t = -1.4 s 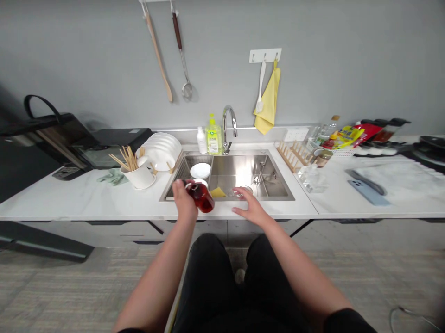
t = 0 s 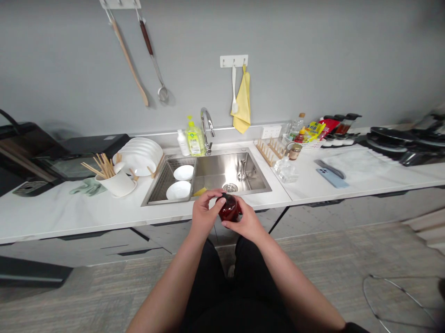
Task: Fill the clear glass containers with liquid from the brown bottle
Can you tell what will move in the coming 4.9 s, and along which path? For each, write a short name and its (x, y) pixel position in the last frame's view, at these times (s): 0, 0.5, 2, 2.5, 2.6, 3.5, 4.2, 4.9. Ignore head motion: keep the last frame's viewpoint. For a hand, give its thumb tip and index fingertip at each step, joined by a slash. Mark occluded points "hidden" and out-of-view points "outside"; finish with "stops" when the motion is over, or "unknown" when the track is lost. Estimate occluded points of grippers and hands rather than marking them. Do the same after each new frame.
brown bottle: (229, 208) (230, 207) (233, 209) (308, 184) (306, 183) (303, 182) (309, 181) (241, 196)
small black bottle cap: (226, 198) (227, 199) (231, 201) (314, 174) (312, 172) (311, 171) (315, 172) (241, 188)
left hand: (225, 199)/(222, 197) (225, 200)/(226, 193) (229, 210)/(232, 199) (195, 194)/(194, 196) (196, 194)/(194, 196) (195, 194)/(193, 191) (195, 195)/(192, 191) (221, 192)/(222, 185)
right hand: (222, 223)/(227, 198) (222, 219)/(230, 195) (228, 224)/(231, 199) (297, 186)/(311, 181) (295, 185)/(308, 180) (244, 192)/(246, 196) (294, 185)/(316, 182) (236, 207)/(240, 187)

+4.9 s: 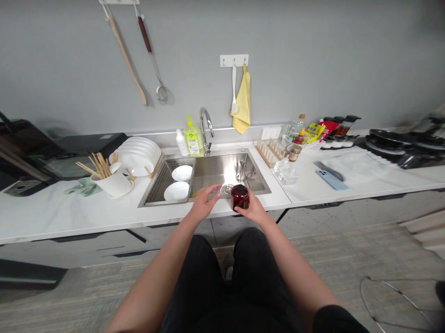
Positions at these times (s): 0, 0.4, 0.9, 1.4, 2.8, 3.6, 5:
brown bottle: (240, 198) (232, 199) (231, 198) stops
small black bottle cap: (240, 190) (230, 192) (227, 190) (228, 189) (116, 207) (132, 201) (132, 201)
square clear glass container: (287, 174) (287, 174) (287, 174) (287, 174) (287, 174) (287, 174) (227, 235)
left hand: (219, 194)/(221, 187) (235, 188)/(238, 187) (231, 190)/(229, 179) (234, 192)/(232, 178) (129, 202)/(123, 204) (154, 205)/(148, 199) (238, 236)/(231, 227)
right hand: (235, 209)/(239, 189) (227, 210)/(229, 190) (225, 210)/(228, 189) (225, 211)/(228, 189) (225, 210)/(229, 189) (241, 200)/(250, 183) (228, 251)/(226, 222)

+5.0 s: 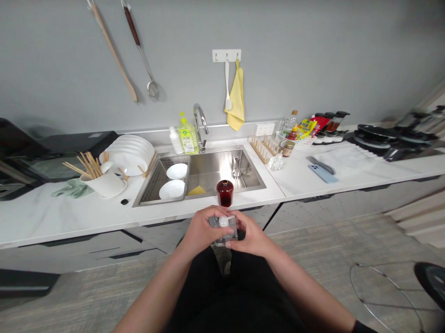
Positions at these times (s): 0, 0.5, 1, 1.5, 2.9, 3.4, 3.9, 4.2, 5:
square clear glass container: (224, 229) (222, 228) (221, 225) (220, 224) (222, 223) (222, 221) (217, 222) (210, 223) (210, 221)
white pump top with tube: (223, 221) (221, 220) (220, 218) (219, 217) (215, 206) (208, 205) (194, 212) (128, 214) (110, 209)
left hand: (234, 230)/(227, 222) (229, 230)/(227, 205) (224, 232)/(221, 205) (221, 225)/(220, 201) (221, 211)/(217, 199) (215, 210)/(210, 199) (201, 217)/(193, 209) (131, 215)/(125, 210) (111, 207)/(105, 212)
right hand: (225, 245)/(223, 217) (223, 242)/(222, 214) (221, 240)/(220, 214) (220, 239)/(220, 213) (219, 236)/(221, 212) (220, 234)/(221, 211) (216, 235)/(217, 212) (210, 236)/(211, 213) (211, 236)/(212, 213)

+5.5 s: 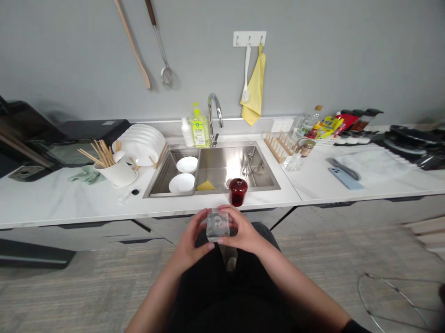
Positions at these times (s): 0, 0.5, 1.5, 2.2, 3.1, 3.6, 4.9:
brown bottle: (238, 191) (238, 191) (234, 167) (231, 169) stops
square clear glass container: (218, 226) (216, 198) (213, 163) stops
right hand: (217, 243)/(218, 214) (241, 209)/(248, 198) (230, 175)/(233, 161) (229, 178)/(229, 163) (230, 179)/(228, 165) stops

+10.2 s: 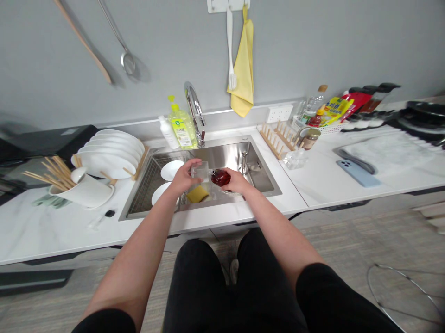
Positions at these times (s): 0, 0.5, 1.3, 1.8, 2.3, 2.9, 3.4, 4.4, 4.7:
square clear glass container: (200, 171) (200, 170) (202, 168) (202, 167) (204, 165) (204, 165) (206, 163) (211, 159) (212, 158)
left hand: (204, 180)/(201, 162) (204, 180)/(202, 160) (206, 177)/(203, 158) (206, 177)/(204, 157) (207, 176)/(206, 156) (207, 175)/(207, 155) (208, 173)/(210, 154) (209, 168)/(216, 149) (210, 167)/(217, 148)

